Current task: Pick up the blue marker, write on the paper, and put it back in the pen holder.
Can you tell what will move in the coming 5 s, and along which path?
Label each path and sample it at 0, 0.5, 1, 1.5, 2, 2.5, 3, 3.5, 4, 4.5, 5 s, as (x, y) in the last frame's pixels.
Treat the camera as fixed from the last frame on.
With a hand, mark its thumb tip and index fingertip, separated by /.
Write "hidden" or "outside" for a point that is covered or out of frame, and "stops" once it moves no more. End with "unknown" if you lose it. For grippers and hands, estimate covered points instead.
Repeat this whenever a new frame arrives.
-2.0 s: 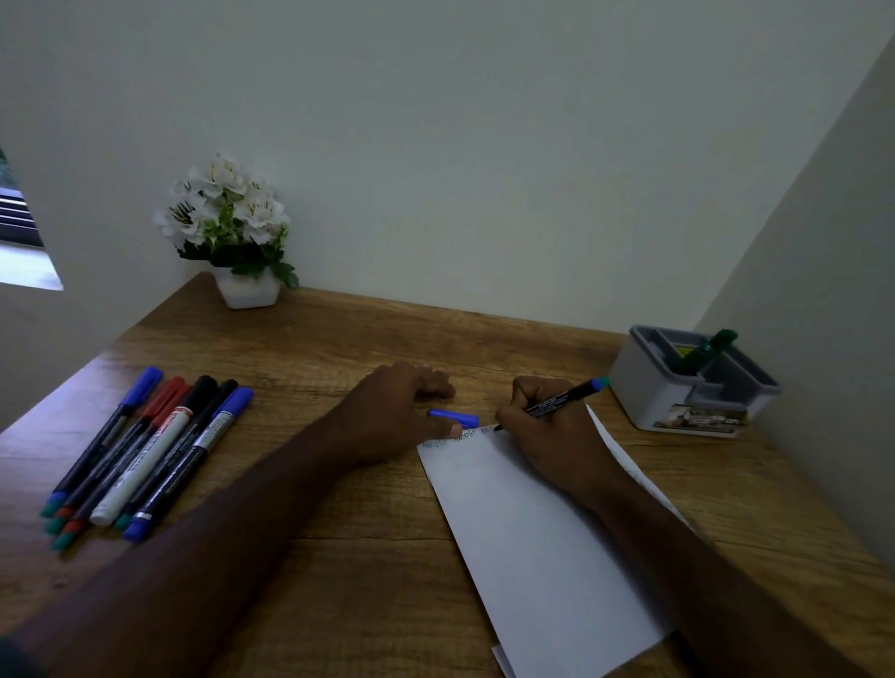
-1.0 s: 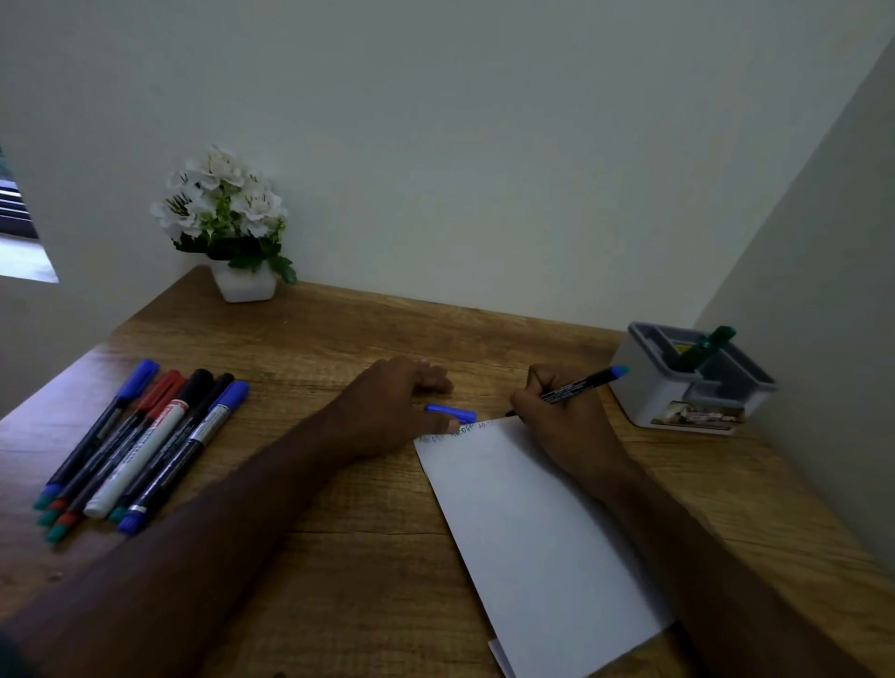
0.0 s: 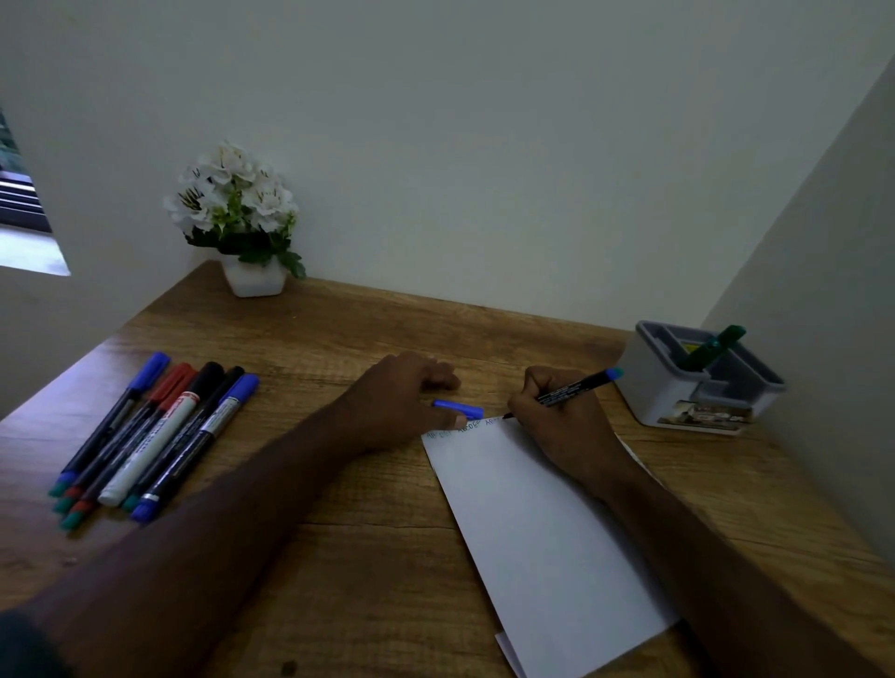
thin blue marker: (564, 394) (570, 391) (568, 392) (576, 389) (589, 385) (592, 384) (560, 383) (579, 330) (742, 295) (704, 347) (701, 349)
blue marker cap: (459, 408) (458, 409) (459, 409) (459, 409) (473, 379) (475, 378) (488, 384) (523, 364) (781, 275) (745, 309) (712, 340)
left hand: (466, 419)/(462, 375) (466, 419)/(462, 377) (467, 418)/(464, 376) (464, 420)/(467, 389) (477, 388)/(481, 374) (479, 389)/(484, 373) (497, 397)/(499, 385) (521, 390)/(506, 359) (602, 352)/(592, 348) (609, 350)/(602, 350) (396, 369)/(392, 376)
right hand: (516, 401)/(536, 416) (519, 400)/(542, 414) (519, 398)/(543, 412) (524, 395)/(542, 408) (538, 378)/(538, 390) (538, 377)/(542, 392) (498, 384)/(519, 395) (537, 347)/(520, 340) (731, 289)/(738, 288) (663, 330)/(691, 330) (430, 348)/(443, 355)

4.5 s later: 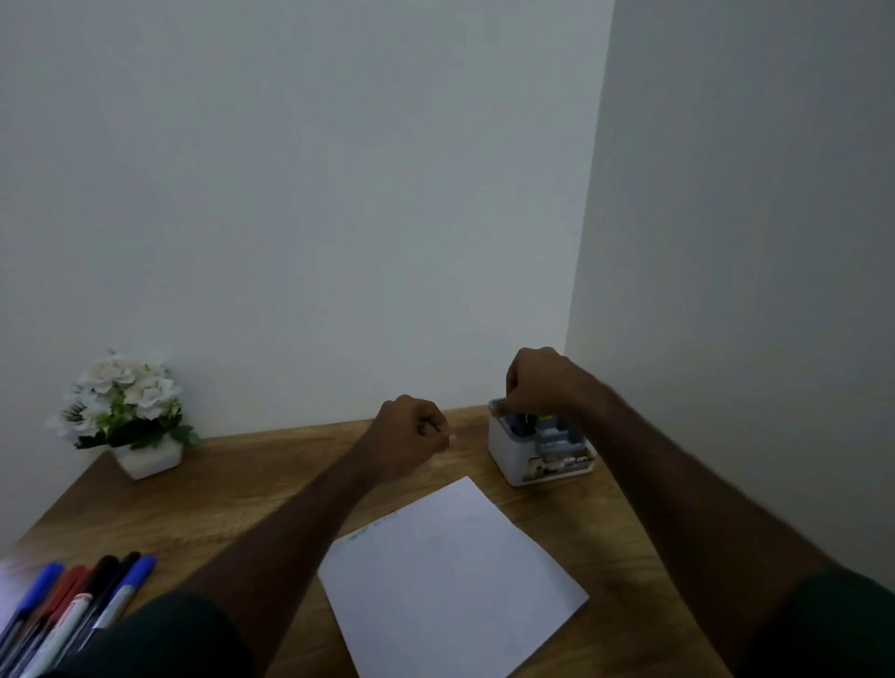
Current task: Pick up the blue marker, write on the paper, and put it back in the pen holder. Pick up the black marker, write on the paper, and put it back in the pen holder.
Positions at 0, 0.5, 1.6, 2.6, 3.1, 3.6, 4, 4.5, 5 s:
blue marker cap: (529, 383) (518, 410) stops
thin black marker with green end: (101, 604) hidden outside (317, 488) (389, 501) (409, 471) (427, 491) (426, 484) (420, 488)
black marker cap: (127, 565) hidden hidden (330, 493) (378, 510) (344, 503) (353, 525) stops
thick blue-capped whiteboard marker: (118, 604) hidden outside (112, 629) stops
left hand: (453, 438)/(448, 440) (274, 511)/(270, 518) (56, 583)/(70, 592) (305, 506)/(317, 506) (386, 510)/(408, 505) (359, 501)/(374, 485) (367, 529)/(371, 520) (367, 532)/(364, 496) (369, 531)/(365, 494)
right hand: (492, 410)/(515, 402) (299, 484)/(311, 487) (52, 621)/(117, 580) (356, 477)/(347, 475) (399, 463)/(410, 493) (427, 448)/(403, 459) (409, 494)/(409, 501) (417, 497)/(424, 507) (411, 500)/(423, 508)

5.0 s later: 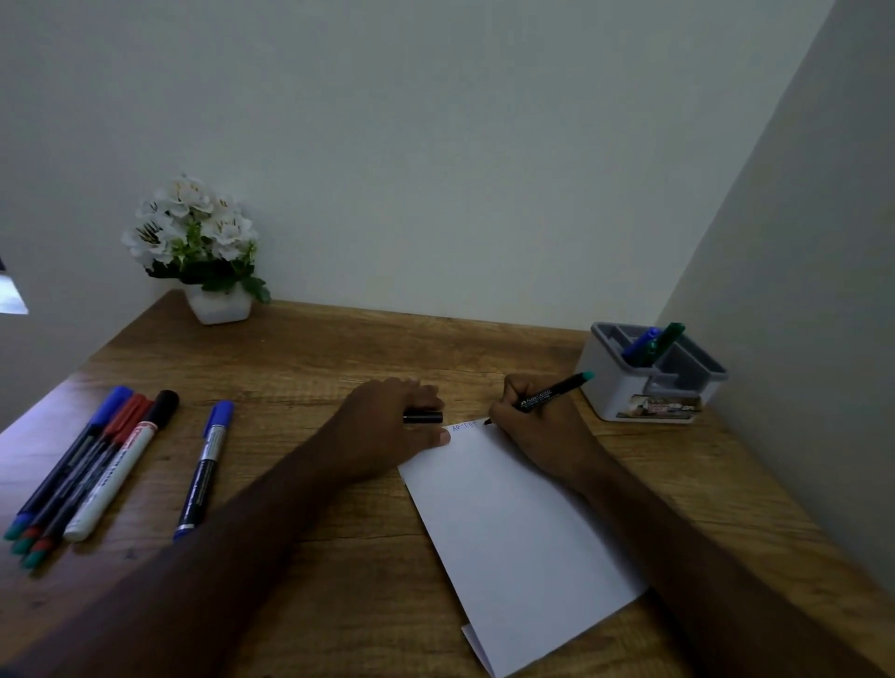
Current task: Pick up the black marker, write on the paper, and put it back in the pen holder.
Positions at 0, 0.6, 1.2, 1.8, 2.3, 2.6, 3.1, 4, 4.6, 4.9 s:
thin black marker with green end: (541, 397) (540, 396) (540, 395) (541, 396) (542, 395) (541, 396) (545, 393) (546, 392) (546, 392) (570, 388)
right hand: (497, 409)/(516, 420) (495, 408)/(514, 420) (496, 407)/(517, 417) (497, 406)/(520, 416) (499, 404)/(520, 414) (498, 403)/(522, 412) (502, 402)/(525, 410) (503, 401)/(527, 409) (503, 401)/(527, 409) (519, 385)/(527, 397)

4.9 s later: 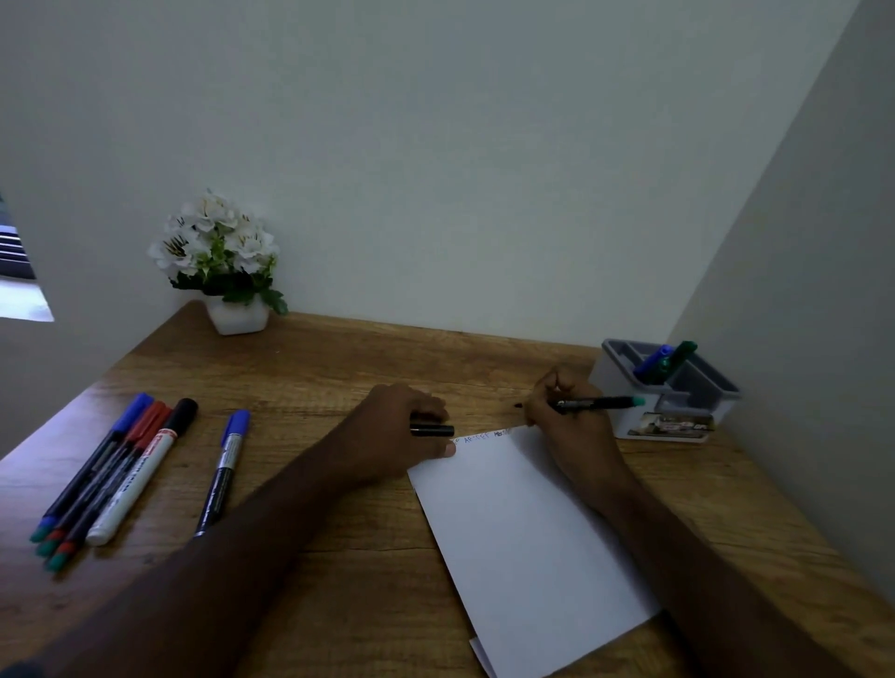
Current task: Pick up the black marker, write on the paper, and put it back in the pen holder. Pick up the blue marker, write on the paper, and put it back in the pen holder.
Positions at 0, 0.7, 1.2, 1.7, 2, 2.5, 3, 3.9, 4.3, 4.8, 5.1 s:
thin black marker with green end: (582, 404) (559, 417) (538, 419) (526, 409) (537, 412) (611, 312) (670, 341) (667, 350) stops
black marker cap: (432, 429) (452, 410) (477, 416) (478, 414) (484, 418) (586, 367) (619, 357) (672, 342) stops
thin blue marker with green end: (91, 467) (91, 467) (91, 467) (91, 467) (91, 467) (91, 467) (91, 467) (91, 467) (91, 467) (91, 467) (113, 421)
left hand: (452, 447)/(449, 411) (456, 416)/(463, 404) (470, 410)/(481, 418) (464, 399)/(467, 431) (469, 407)/(480, 434) (496, 365)/(505, 401) (588, 361)/(572, 380) (397, 376)/(371, 401) (125, 399)/(129, 416) (13, 450)/(74, 429) (18, 454)/(87, 426)
right hand: (530, 400)/(538, 412) (516, 413)/(517, 420) (495, 417)/(507, 421) (502, 406)/(503, 417) (498, 409)/(501, 417) (594, 338)/(577, 321) (675, 319)/(671, 320) (434, 347)/(444, 367) (203, 426)/(209, 429) (50, 477)/(92, 458) (68, 473)/(125, 436)

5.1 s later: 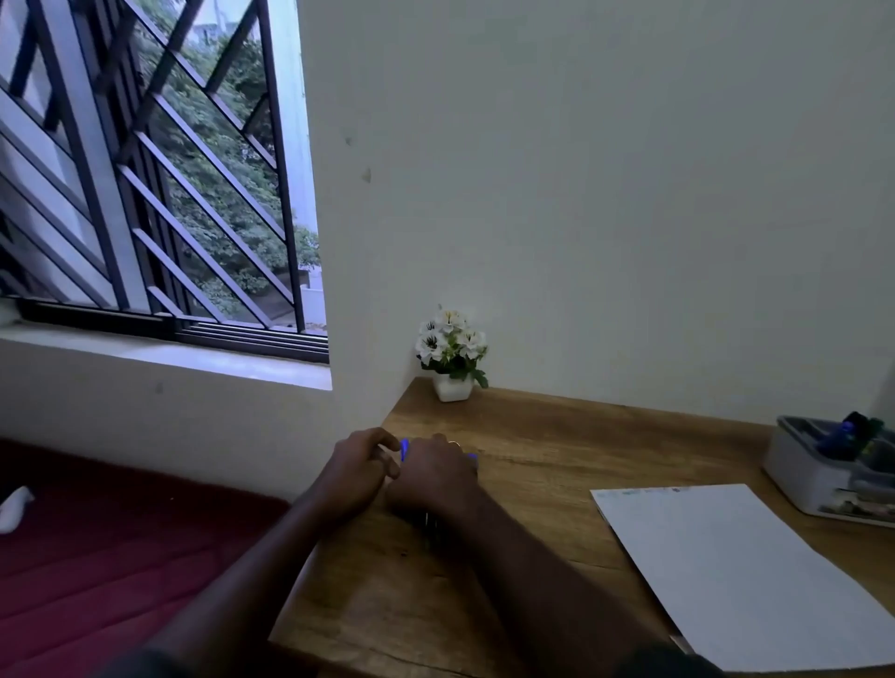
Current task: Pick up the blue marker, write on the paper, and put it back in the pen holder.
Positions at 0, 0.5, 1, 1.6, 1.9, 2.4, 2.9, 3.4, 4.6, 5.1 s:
thin blue marker with green end: (404, 453) (534, 436) (714, 482) (801, 468) (778, 493) (765, 473) (753, 476) stops
blue marker cap: (404, 447) (506, 440) (671, 498) (633, 483) (616, 495) stops
left hand: (368, 465)/(399, 453) (504, 444)/(509, 444) (682, 502)/(703, 516) (649, 489)/(656, 468) (652, 509)/(645, 478) stops
right hand: (392, 480)/(411, 463) (546, 431)/(558, 447) (695, 467)/(708, 493) (768, 464)/(802, 475) (733, 487)/(722, 494) (716, 476)/(728, 489) (710, 481)/(727, 493) (709, 477)/(729, 488) stops

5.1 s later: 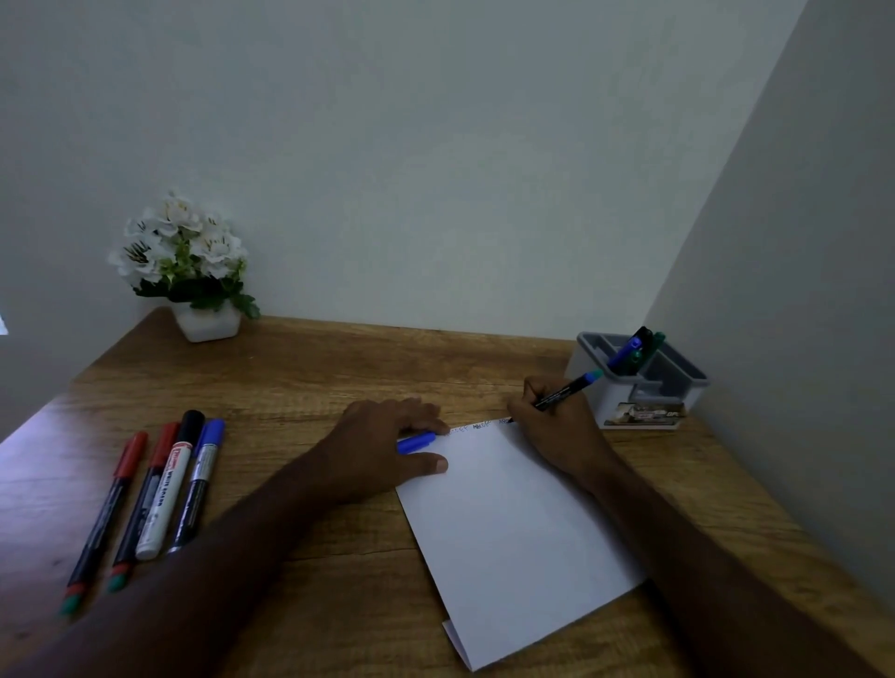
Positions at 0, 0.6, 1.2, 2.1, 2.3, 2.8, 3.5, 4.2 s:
thin blue marker with green end: (557, 397) (556, 395) (562, 394) (565, 392) (566, 391) (564, 392) (543, 406) (524, 414)
blue marker cap: (415, 442) (416, 441) (416, 441) (417, 442) (417, 443) (416, 442) (413, 435) (438, 422)
left hand: (447, 458)/(448, 418) (448, 458)/(449, 418) (446, 458)/(448, 417) (447, 458)/(448, 419) (447, 458)/(449, 420) (447, 458)/(449, 420) (423, 438)/(424, 421) (445, 431)/(449, 416)
right hand: (515, 404)/(534, 415) (513, 401)/(537, 417) (516, 401)/(537, 412) (523, 401)/(541, 410) (522, 401)/(542, 412) (522, 401)/(541, 411) (504, 403)/(503, 409) (483, 415)/(492, 415)

